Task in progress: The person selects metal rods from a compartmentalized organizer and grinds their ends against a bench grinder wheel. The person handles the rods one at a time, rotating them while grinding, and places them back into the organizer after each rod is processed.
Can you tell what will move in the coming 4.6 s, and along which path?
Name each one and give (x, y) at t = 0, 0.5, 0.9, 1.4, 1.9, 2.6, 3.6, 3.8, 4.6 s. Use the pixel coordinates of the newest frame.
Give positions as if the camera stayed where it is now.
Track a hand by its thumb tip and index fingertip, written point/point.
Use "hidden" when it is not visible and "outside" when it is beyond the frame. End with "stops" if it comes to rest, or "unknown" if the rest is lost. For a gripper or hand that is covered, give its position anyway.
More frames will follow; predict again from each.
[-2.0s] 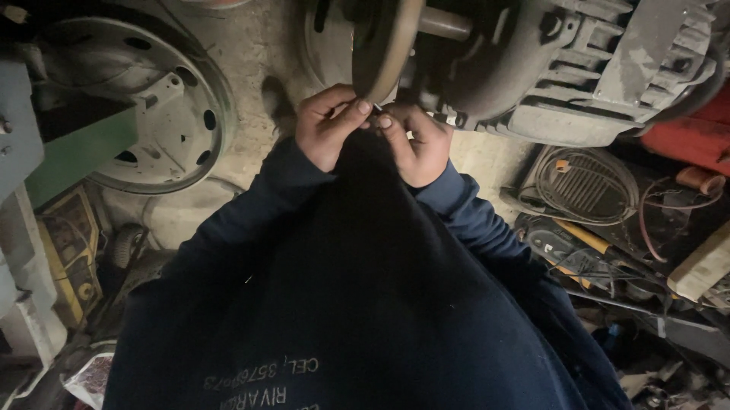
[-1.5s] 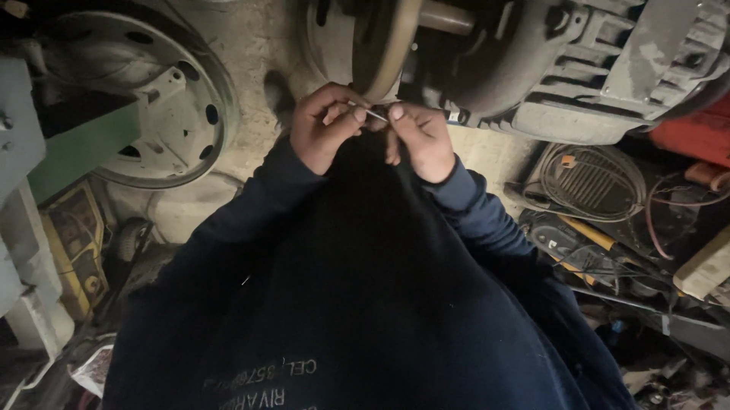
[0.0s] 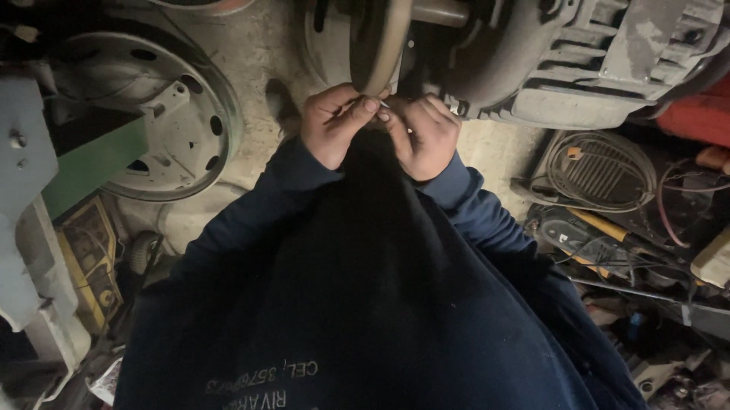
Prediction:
thin silver metal rod: (381, 104) (379, 108) (378, 108) (380, 116) (380, 109) (355, 112) hidden hidden (599, 162)
left hand: (372, 103)/(382, 93) (375, 101)/(370, 104) (374, 103)/(365, 106) (373, 105)/(384, 104) (376, 104)/(381, 106) (362, 98)/(355, 100) (363, 160)/(370, 147) (352, 153)/(363, 150) (477, 171)/(491, 151)
right hand: (383, 111)/(387, 103) (381, 110)/(379, 108) (382, 113)/(375, 123) (376, 124)/(377, 117) (382, 118)/(373, 124) (347, 120)/(336, 120) (357, 153)/(349, 136) (355, 157)/(351, 149) (596, 168)/(595, 159)

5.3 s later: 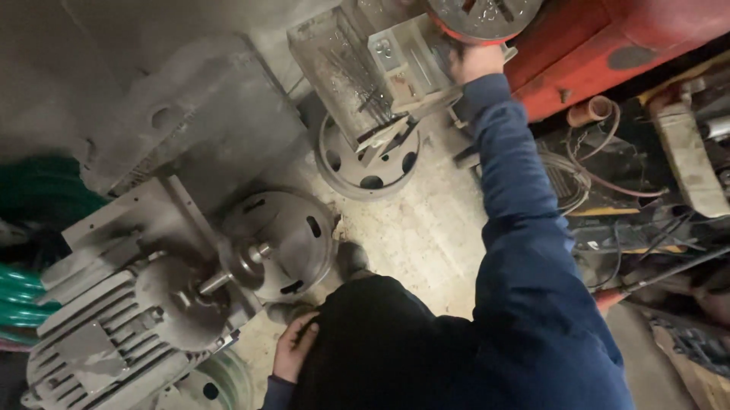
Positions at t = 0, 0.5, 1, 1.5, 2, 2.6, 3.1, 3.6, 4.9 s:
thin silver metal rod: hidden hidden (483, 72) (256, 382) outside outside outside outside outside
left hand: (314, 326)/(316, 315) (326, 319)/(327, 307) (334, 331)/(335, 318) (241, 396)/(246, 372) outside outside/(129, 404) outside/(129, 403) outside/(123, 408) outside/(127, 409)
right hand: (448, 46)/(456, 34) (443, 57)/(453, 37) (504, 77)/(504, 80) (270, 372)/(280, 362) outside outside outside outside (135, 399)/outside

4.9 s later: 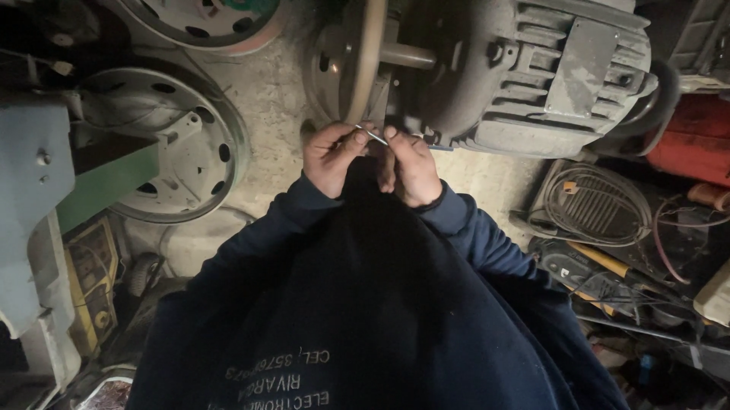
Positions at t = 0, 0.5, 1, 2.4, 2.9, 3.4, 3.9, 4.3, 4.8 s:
thin silver metal rod: (375, 137) (349, 142) (343, 138) (363, 145) (369, 138) stops
left hand: (360, 137)/(366, 131) (348, 145)/(352, 143) (341, 136)/(345, 134) (360, 156)/(373, 135) (355, 132)/(371, 125) (357, 129)/(372, 121) (359, 130)/(367, 129) (358, 128)/(358, 135) (361, 131)/(354, 136)
right hand: (395, 129)/(388, 166) (346, 164)/(338, 170) (338, 157)/(330, 167) (367, 146)/(373, 158) (371, 145)/(376, 143) (374, 141)/(378, 138) (373, 139)/(374, 140) (374, 139)/(367, 149) (376, 143)/(363, 159)

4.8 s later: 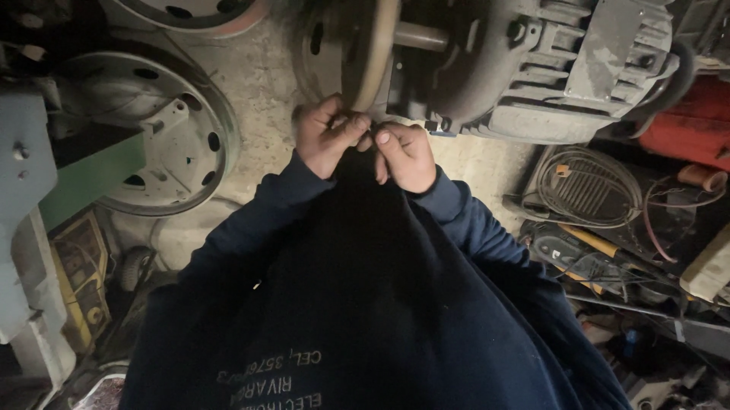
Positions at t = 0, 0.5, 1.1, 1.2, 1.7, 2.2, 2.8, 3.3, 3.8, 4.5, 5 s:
thin silver metal rod: (371, 126) (374, 129) (375, 126) (375, 126) (377, 125) (416, 171) (618, 192) (672, 202) outside hidden hidden
left hand: (365, 120)/(357, 125) (366, 123)/(381, 118) (369, 119)/(379, 114) (370, 119)/(379, 114) (373, 120)/(376, 120) (408, 166)/(414, 162) (589, 195)/(590, 186) (651, 219)/(652, 212) (629, 203)/(630, 189) (630, 187)/(627, 179) (634, 187)/(632, 180)
right hand: (381, 133)/(366, 149) (372, 142)/(371, 140) (377, 131)/(373, 135) (379, 130)/(373, 135) (392, 121)/(378, 155) (425, 182)/(420, 181) (645, 195)/(635, 186) (689, 198)/(694, 187) outside outside unknown

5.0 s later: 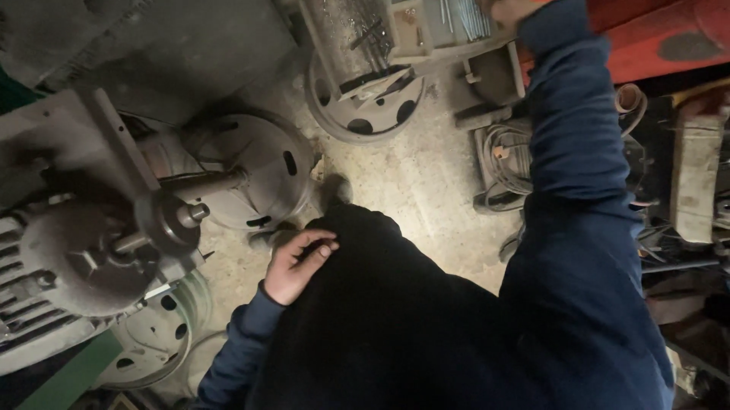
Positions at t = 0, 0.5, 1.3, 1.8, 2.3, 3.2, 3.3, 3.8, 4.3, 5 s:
thin silver metal rod: hidden hidden (126, 363) (36, 373) (14, 364) (9, 365) (8, 366) (25, 375) (32, 360) (25, 352)
left hand: (327, 250)/(332, 238) (311, 257)/(317, 246) (134, 372)/(127, 366) (48, 389)/(59, 381) (17, 383)/(31, 384) (15, 381)/(25, 385) (14, 382)/(26, 384) (7, 381)/(20, 361) (20, 364)/(34, 347) (21, 354)/(35, 341)

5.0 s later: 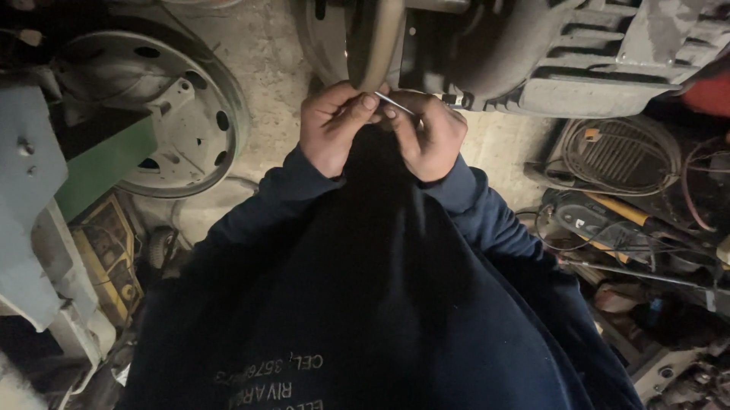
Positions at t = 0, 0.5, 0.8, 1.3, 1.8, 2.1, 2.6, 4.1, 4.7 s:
thin silver metal rod: (390, 101) (384, 98) (384, 99) (385, 99) (377, 110) (383, 104) (383, 104) (354, 111) (355, 118)
left hand: (372, 100)/(379, 94) (371, 100)/(377, 92) (373, 101)/(380, 94) (368, 99)/(374, 91) (367, 111)/(368, 105) (370, 101)/(377, 95) (371, 99)/(375, 94) (353, 106)/(355, 104) (353, 118)/(352, 110)
right hand: (393, 105)/(399, 97) (395, 103)/(397, 103) (397, 99)/(391, 105) (401, 85)/(391, 129) (379, 121)/(389, 114) (386, 113)/(396, 110) (388, 108)/(394, 110) (354, 126)/(346, 130) (363, 138)/(367, 122)

